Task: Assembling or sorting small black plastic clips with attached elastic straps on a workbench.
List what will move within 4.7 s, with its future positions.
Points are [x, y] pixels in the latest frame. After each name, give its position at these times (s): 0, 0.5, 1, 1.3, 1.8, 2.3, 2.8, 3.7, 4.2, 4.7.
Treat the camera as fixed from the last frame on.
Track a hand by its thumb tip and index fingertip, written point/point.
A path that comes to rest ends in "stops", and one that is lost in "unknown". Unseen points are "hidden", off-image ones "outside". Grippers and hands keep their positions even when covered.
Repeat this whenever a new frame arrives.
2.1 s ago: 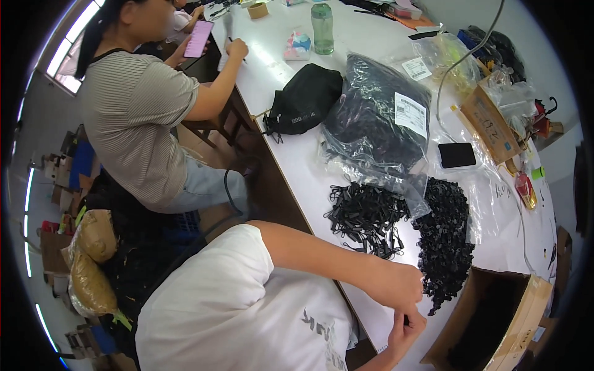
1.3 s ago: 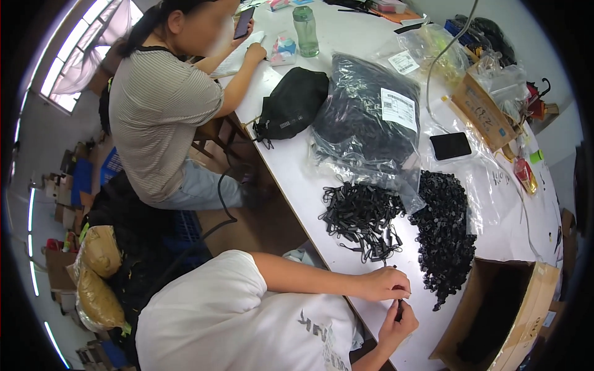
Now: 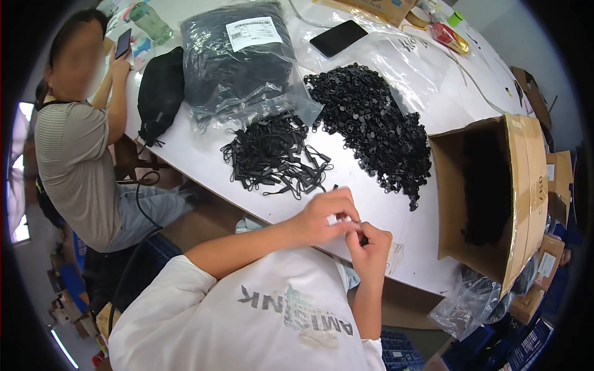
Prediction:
bunch of black zipper pull cords: hidden hidden [398, 228] [391, 233] [379, 240] [367, 247] [370, 247] [363, 248] hidden hidden
black zipper pull cord: hidden hidden [334, 199] [334, 199] [350, 200] [384, 236] hidden hidden hidden [347, 203]
left hand: [354, 230]/[357, 224] [343, 223]/[333, 218] [335, 200]/[327, 187] [353, 174]/[359, 160] [348, 171]/[348, 165] [352, 201]/[349, 194] [352, 207]/[352, 203] [353, 205]/[352, 201] [353, 202]/[349, 199] [342, 193]/[335, 192]
right hand: [349, 230]/[355, 238] [343, 233]/[345, 236] [410, 214]/[406, 219] [378, 205]/[384, 200] [350, 213]/[354, 212] [388, 232]/[380, 228] [378, 224]/[376, 221] [366, 220]/[366, 226] [360, 218]/[361, 217] [344, 207]/[351, 207]

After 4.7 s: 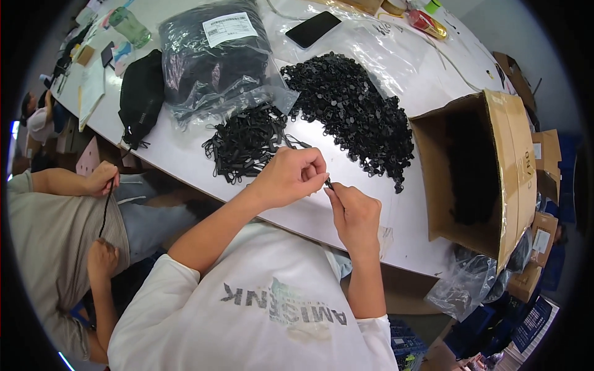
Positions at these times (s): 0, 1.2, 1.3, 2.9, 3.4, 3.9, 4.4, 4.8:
black zipper pull cord: [329, 185] [335, 217] [333, 221] [330, 218] [347, 226] [322, 201] [397, 213] hidden
left hand: [324, 177]/[317, 177] [330, 205]/[322, 215] [329, 210]/[320, 220] [325, 216]/[327, 209] [347, 214]/[349, 211] [320, 182]/[304, 180] [324, 131]/[316, 124] [326, 124]/[320, 121]
right hand: [328, 191]/[334, 191] [332, 211]/[336, 207] [329, 215]/[333, 210] [318, 219]/[330, 227] [342, 222]/[348, 230] [329, 211]/[334, 216] [402, 204]/[395, 203] [373, 196]/[372, 193]

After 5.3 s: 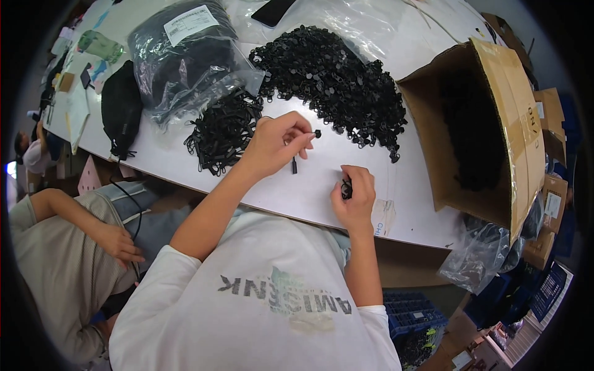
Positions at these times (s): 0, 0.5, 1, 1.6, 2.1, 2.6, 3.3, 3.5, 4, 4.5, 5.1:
bunch of black zipper pull cords: [346, 188] [346, 188] [340, 181] [352, 186] [358, 179] [344, 185] [343, 190] [337, 190] [329, 191] [328, 199] [330, 195]
small black plastic clip: [317, 134] [305, 169] [303, 158] [314, 158] [317, 160] [321, 162] [323, 168] [327, 169] [323, 176] stops
black zipper pull cord: hidden hidden hidden hidden [344, 163] [333, 173] [334, 172] [331, 176] [326, 184] [319, 175] [325, 184]
left hand: [309, 137]/[305, 136] [296, 170]/[296, 168] [297, 161]/[295, 161] [306, 158]/[306, 155] [313, 156]/[309, 157] [319, 157]/[311, 160] [322, 163]/[314, 164] [324, 163]/[316, 165] [327, 170]/[319, 172] [321, 165]/[312, 177] [313, 179]/[319, 175]
right hand: [341, 187]/[345, 169] [340, 194]/[360, 172] [339, 173]/[347, 179] [359, 167]/[366, 176] [347, 168]/[348, 161] [334, 175]/[336, 174] [334, 178]/[336, 174] [331, 180]/[334, 170] [327, 184]/[329, 178] [321, 190]/[327, 187] [322, 189]/[326, 184]

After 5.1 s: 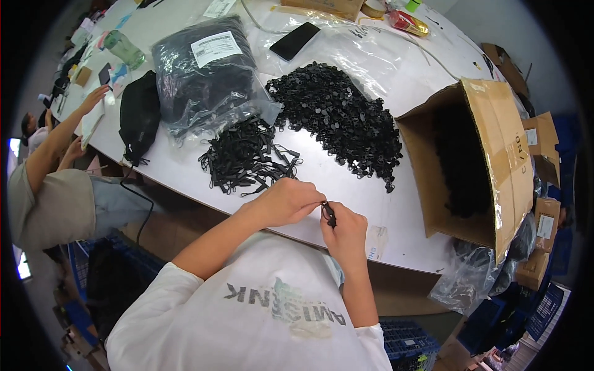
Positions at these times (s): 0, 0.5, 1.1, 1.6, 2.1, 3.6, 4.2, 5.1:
bunch of black zipper pull cords: [330, 219] [333, 214] [348, 218] [348, 227] [330, 233] [366, 218] [354, 220] [368, 201]
small black plastic clip: [325, 204] hidden hidden [338, 207] hidden hidden hidden hidden
black zipper pull cord: [327, 209] [326, 204] [343, 208] [341, 212] [327, 221] hidden hidden hidden
black zipper pull cord with clip: hidden hidden hidden hidden hidden hidden [371, 206] [324, 177]
left hand: [315, 204]/[322, 201] [317, 196]/[322, 191] [338, 212]/[335, 204] [336, 200]/[331, 191] [324, 211]/[324, 210] [320, 163]/[311, 154] [325, 150]/[319, 145] [322, 180]/[314, 179]
right hand: [323, 213]/[327, 209] [322, 209]/[328, 210] [331, 211]/[334, 212] [335, 212]/[338, 211] [324, 218]/[329, 212] [399, 207]/[387, 202] [376, 196]/[369, 207] [322, 190]/[326, 180]

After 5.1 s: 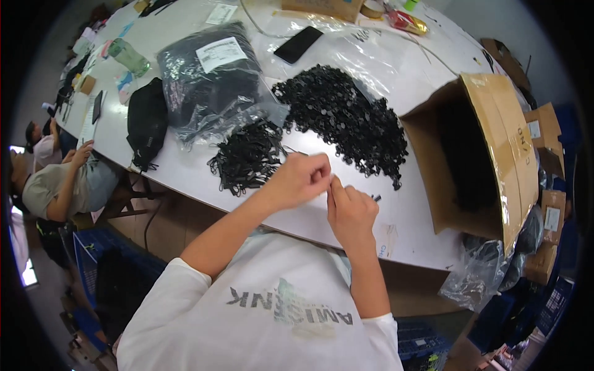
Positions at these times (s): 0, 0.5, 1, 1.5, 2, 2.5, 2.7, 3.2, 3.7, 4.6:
bunch of black zipper pull cords: [376, 198] [381, 210] [345, 219] [353, 211] [347, 208] [349, 213] [351, 213] [336, 216] [411, 209] hidden
black zipper pull cord with clip: [332, 177] [341, 196] [336, 205] [343, 198] [341, 198] [339, 202] [341, 201] [320, 197] [439, 212] hidden
left hand: [330, 180]/[323, 179] [331, 182]/[321, 192] [335, 194]/[343, 191] [327, 197]/[333, 192] [326, 194]/[332, 188] [339, 203]/[336, 199] [333, 191]/[332, 190] [315, 187]/[304, 185] [324, 154]/[309, 142] [328, 151]/[324, 148]
right hand: [330, 190]/[334, 180] [336, 197]/[341, 190] [329, 212]/[333, 210] [338, 200]/[341, 202] [337, 198]/[340, 202] [336, 203]/[340, 206] [334, 203]/[337, 207] [322, 207]/[327, 208] [446, 205]/[435, 206] [359, 198]/[357, 201]

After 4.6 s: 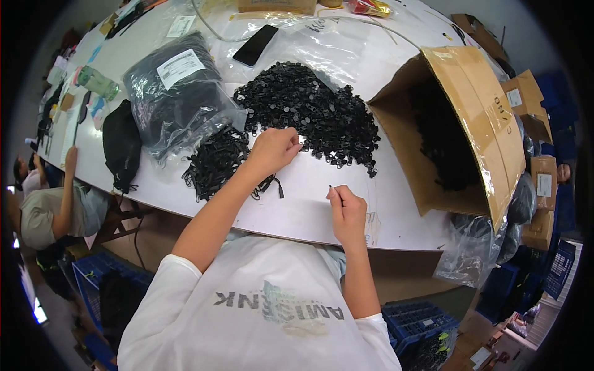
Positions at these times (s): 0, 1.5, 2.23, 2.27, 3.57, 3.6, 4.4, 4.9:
bunch of black zipper pull cords: hidden [326, 212] [330, 210] [329, 210] hidden hidden [326, 221] [357, 205]
black zipper pull cord with clip: [331, 188] [319, 203] [323, 197] [322, 197] [315, 197] [314, 197] [306, 205] hidden
left hand: [298, 147]/[293, 144] [312, 188]/[310, 191] [312, 194]/[315, 191] [310, 195]/[313, 191] [315, 190]/[307, 186] [315, 190]/[307, 187] [301, 199]/[288, 200] [268, 42]/[263, 47]
right hand: [334, 190]/[333, 193] [315, 205]/[318, 203] [317, 198]/[321, 196] [317, 198]/[320, 196] [316, 205]/[321, 213] [314, 205]/[318, 215] [309, 217]/[314, 221] [380, 181]/[377, 183]

